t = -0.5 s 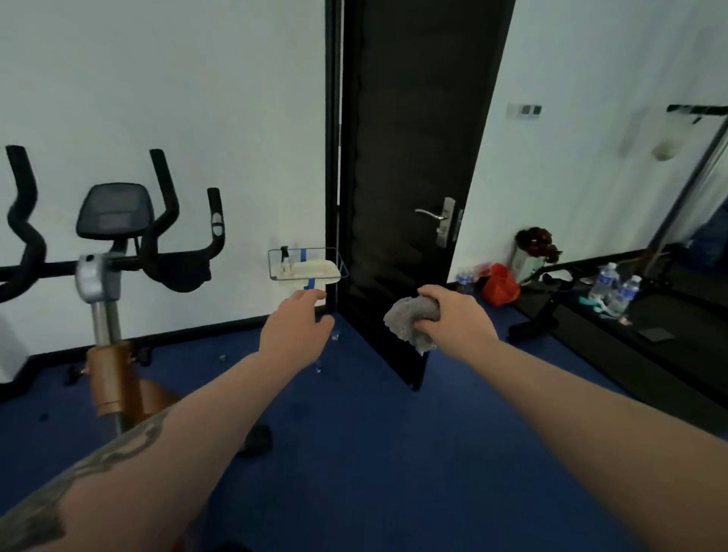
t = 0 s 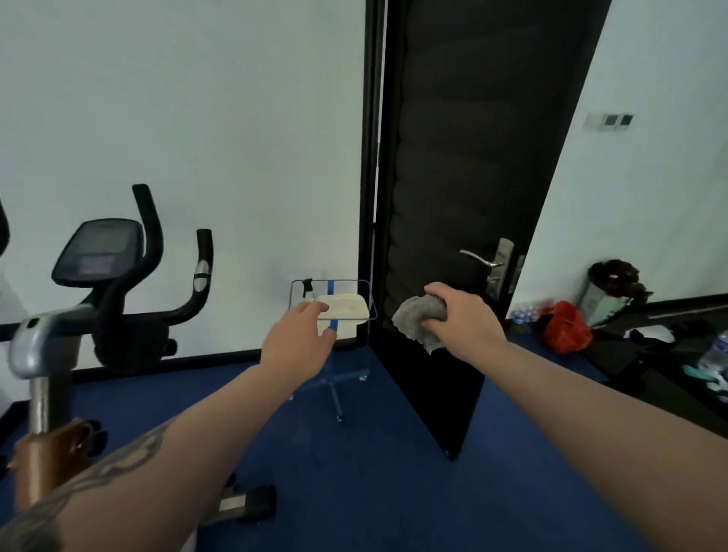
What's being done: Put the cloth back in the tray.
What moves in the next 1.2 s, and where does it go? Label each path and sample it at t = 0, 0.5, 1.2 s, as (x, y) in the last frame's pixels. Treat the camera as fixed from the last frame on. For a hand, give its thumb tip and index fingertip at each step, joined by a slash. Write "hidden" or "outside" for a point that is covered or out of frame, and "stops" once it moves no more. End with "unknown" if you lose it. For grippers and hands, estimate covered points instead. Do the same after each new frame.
gray cloth: (420, 320) (381, 247) (347, 250)
left hand: (328, 325)/(325, 301) (327, 246)/(322, 234) (318, 251)/(315, 246)
right hand: (424, 318)/(423, 286) (384, 245)/(380, 227) (349, 249)/(348, 240)

